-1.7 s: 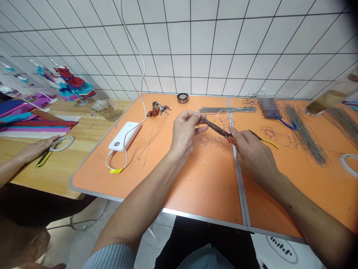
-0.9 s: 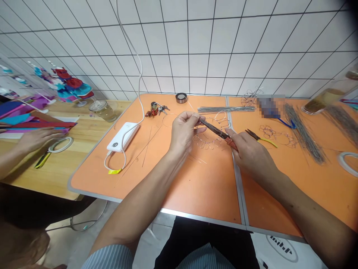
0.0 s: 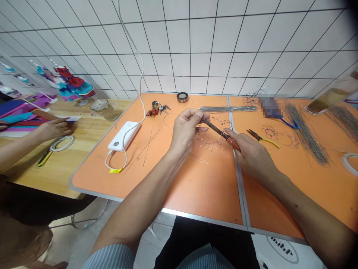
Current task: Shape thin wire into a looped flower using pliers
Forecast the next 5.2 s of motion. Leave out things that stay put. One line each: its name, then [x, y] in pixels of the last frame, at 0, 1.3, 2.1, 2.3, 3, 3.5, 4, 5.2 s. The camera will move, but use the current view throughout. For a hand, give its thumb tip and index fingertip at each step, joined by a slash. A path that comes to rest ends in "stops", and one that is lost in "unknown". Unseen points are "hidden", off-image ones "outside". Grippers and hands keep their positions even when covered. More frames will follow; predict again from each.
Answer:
red-handled pliers: [223, 134] [223, 136] [222, 136] [222, 136] [221, 137] [219, 137] [214, 137] [216, 136]
right hand: [232, 143]/[225, 131] [231, 146]/[223, 133] [229, 145]/[220, 138] [228, 145]/[219, 140] [229, 146]/[222, 133] [224, 149]/[222, 150] [219, 150]/[222, 154] [220, 149]/[222, 153]

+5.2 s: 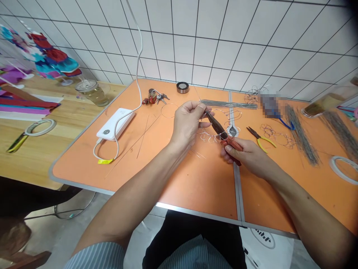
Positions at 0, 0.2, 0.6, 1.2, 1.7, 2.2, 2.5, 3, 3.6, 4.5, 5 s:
red-handled pliers: [220, 131] [220, 131] [220, 131] [221, 131] [219, 149] [222, 159] stops
thin looped wire flower: [216, 126] [216, 125] [216, 125] [216, 125] [209, 121] [227, 147] [229, 150] [229, 150] [230, 147] [223, 138] [223, 138]
left hand: [208, 103]/[204, 108] [209, 103]/[204, 109] [207, 104]/[204, 109] [207, 105]/[204, 110] [199, 98]/[197, 103] [228, 124]/[223, 129] [234, 128]/[228, 134] [239, 132]/[231, 136] [234, 135]/[231, 136] [225, 133]/[222, 131] [226, 132]/[223, 129]
right hand: [222, 145]/[223, 149] [223, 145]/[222, 149] [221, 145]/[225, 151] [221, 145]/[224, 150] [226, 159]/[221, 150] [262, 116]/[233, 107] [250, 115]/[233, 115] [245, 120]/[240, 127] [246, 119]/[243, 126] [239, 113]/[236, 121] [238, 111]/[235, 120]

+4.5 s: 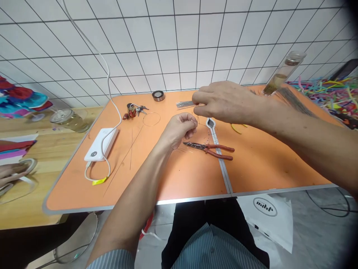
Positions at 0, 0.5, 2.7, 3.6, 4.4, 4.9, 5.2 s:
thin looped wire flower: [197, 130] [197, 130] [198, 129] [199, 129] [196, 125] [194, 123] [194, 123]
left hand: [197, 126]/[195, 125] [198, 124]/[196, 123] [201, 119]/[197, 121] [198, 117]/[195, 120] [192, 111]/[191, 115] [188, 110]/[188, 114] [187, 109]/[187, 113]
right hand: [203, 107]/[204, 114] [202, 106]/[203, 113] [205, 108]/[202, 113] [206, 105]/[203, 112] [198, 105]/[199, 111] [196, 103]/[197, 108] [193, 104]/[193, 109]

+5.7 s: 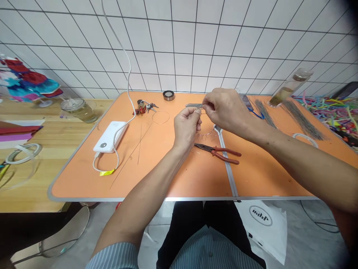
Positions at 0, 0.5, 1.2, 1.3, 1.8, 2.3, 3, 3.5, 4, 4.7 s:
thin looped wire flower: [206, 124] [204, 124] [208, 125] [208, 125] [208, 126] [208, 126] [210, 128] [206, 133] [209, 136] [212, 136]
left hand: [201, 109]/[200, 113] [197, 109]/[198, 113] [204, 111]/[202, 116] [205, 111]/[203, 117] [204, 111]/[202, 117] [206, 113]/[203, 116] [205, 113]/[201, 118] [205, 114]/[201, 118] [212, 121]/[207, 125] [215, 126]/[211, 127]
right hand: [209, 105]/[205, 111] [204, 105]/[200, 110] [199, 110]/[210, 110] [199, 111]/[210, 111] [200, 114]/[209, 112] [204, 114]/[210, 113] [213, 112]/[209, 115] [213, 123]/[209, 126] [219, 119]/[215, 123] [218, 127]/[218, 126]

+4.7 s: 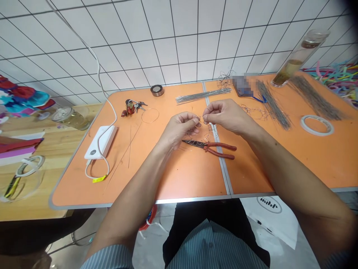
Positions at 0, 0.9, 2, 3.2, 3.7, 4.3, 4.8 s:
thin looped wire flower: [199, 132] [201, 135] [201, 136] [204, 138] [204, 138] [202, 135] [201, 136]
right hand: [205, 120]/[205, 119] [205, 124]/[204, 124] [202, 125]/[199, 119] [202, 127]/[200, 122] [203, 125]/[199, 120] [200, 122]/[199, 115] [199, 122]/[198, 116]

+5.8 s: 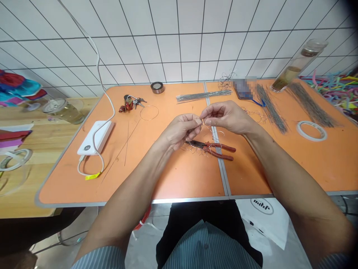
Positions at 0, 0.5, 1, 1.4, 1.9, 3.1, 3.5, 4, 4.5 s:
thin looped wire flower: [205, 137] [204, 136] [201, 134] [201, 134] [201, 134] [199, 134] [197, 134] stops
left hand: [205, 122]/[198, 127] [206, 121]/[198, 127] [204, 120]/[202, 120] [204, 122]/[203, 121] [206, 121]/[200, 123] [203, 116]/[199, 117] [201, 112]/[198, 117] [203, 116]/[199, 122] [197, 112]/[192, 118]
right hand: [203, 124]/[201, 119] [204, 123]/[203, 120] [203, 119]/[204, 117] [204, 119]/[204, 118] [202, 120]/[203, 120] [202, 124]/[204, 125] [203, 123]/[204, 124] [201, 126]/[205, 128] [200, 115]/[205, 119]

